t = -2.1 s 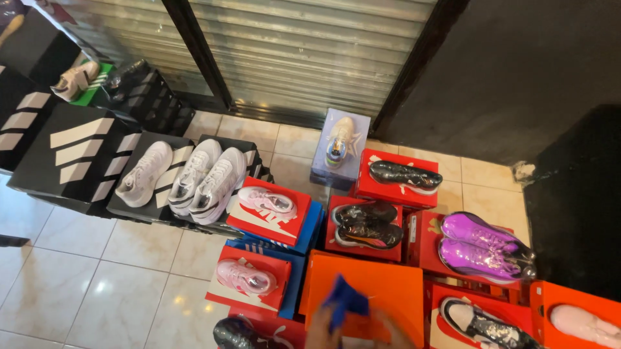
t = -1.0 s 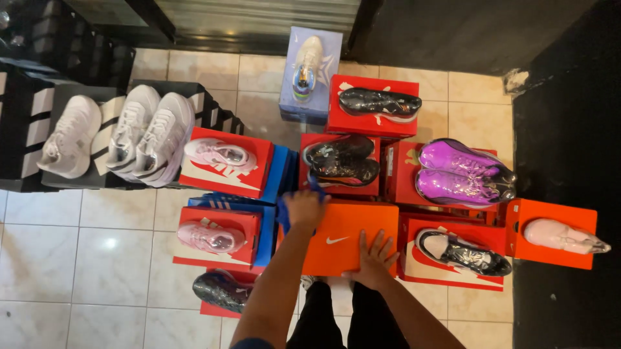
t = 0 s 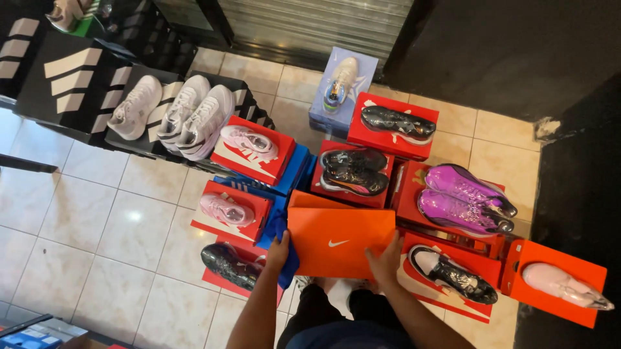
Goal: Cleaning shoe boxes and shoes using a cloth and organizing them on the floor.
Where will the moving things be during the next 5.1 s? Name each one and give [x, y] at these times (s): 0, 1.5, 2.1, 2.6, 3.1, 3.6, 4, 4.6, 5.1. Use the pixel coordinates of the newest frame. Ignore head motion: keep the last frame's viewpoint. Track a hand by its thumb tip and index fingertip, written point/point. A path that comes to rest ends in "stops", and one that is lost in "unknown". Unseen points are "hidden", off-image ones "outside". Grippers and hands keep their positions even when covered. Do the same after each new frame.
blue cleaning cloth: [285, 256] [319, 229] [329, 169] [305, 171] [335, 167] [363, 165] [293, 212] [259, 274] [271, 259]
orange Nike shoe box: [341, 242] [340, 206] [341, 211] [345, 215] [342, 207] [339, 209] [342, 223] [336, 252] [335, 247]
left hand: [287, 229]/[283, 232] [319, 210]/[322, 214] [347, 195]/[344, 177] [320, 181]/[316, 167] [349, 184]/[350, 177] [378, 180]/[379, 170] [290, 207]/[297, 203] [292, 251]/[279, 242] [300, 234]/[284, 233]
right hand: [368, 246]/[398, 228] [382, 210]/[400, 185] [387, 185]/[407, 189] [389, 200]/[394, 193] [392, 195]/[394, 188] [389, 201]/[391, 196] [396, 223]/[400, 215] [379, 257]/[398, 248] [369, 253]/[383, 247]

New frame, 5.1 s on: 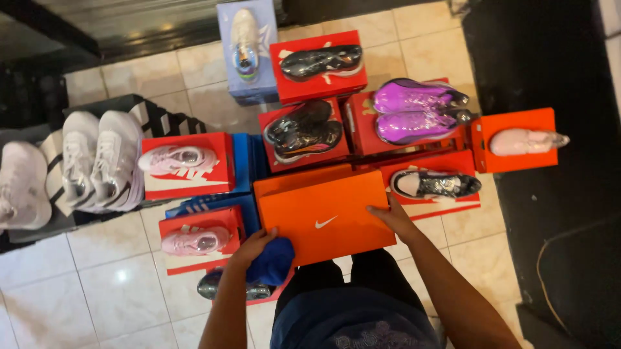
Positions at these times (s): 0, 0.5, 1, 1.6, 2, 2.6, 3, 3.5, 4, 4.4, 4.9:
blue cleaning cloth: [272, 261] [345, 278] [457, 332] [509, 348] [505, 333] [507, 321] [506, 322] [491, 316] [500, 312] [499, 310] [495, 306]
orange Nike shoe box: [326, 219] [433, 271] outside [568, 339] [571, 323] [559, 325] [547, 315] [528, 306] [536, 304] stops
left hand: [287, 223]/[274, 228] [373, 249]/[372, 234] [498, 334]/[484, 312] [544, 324]/[521, 302] [531, 318]/[519, 302] [532, 317]/[505, 298] [528, 318]/[508, 307] [505, 307]/[497, 302] [516, 303]/[509, 298] [514, 301]/[506, 295] [516, 301]/[501, 288]
right hand: [359, 209]/[370, 195] [501, 307]/[503, 279] outside outside outside outside [539, 344]/outside [521, 335]/outside [531, 332]/[534, 345] [535, 329]/[537, 343] [527, 330]/[524, 345]

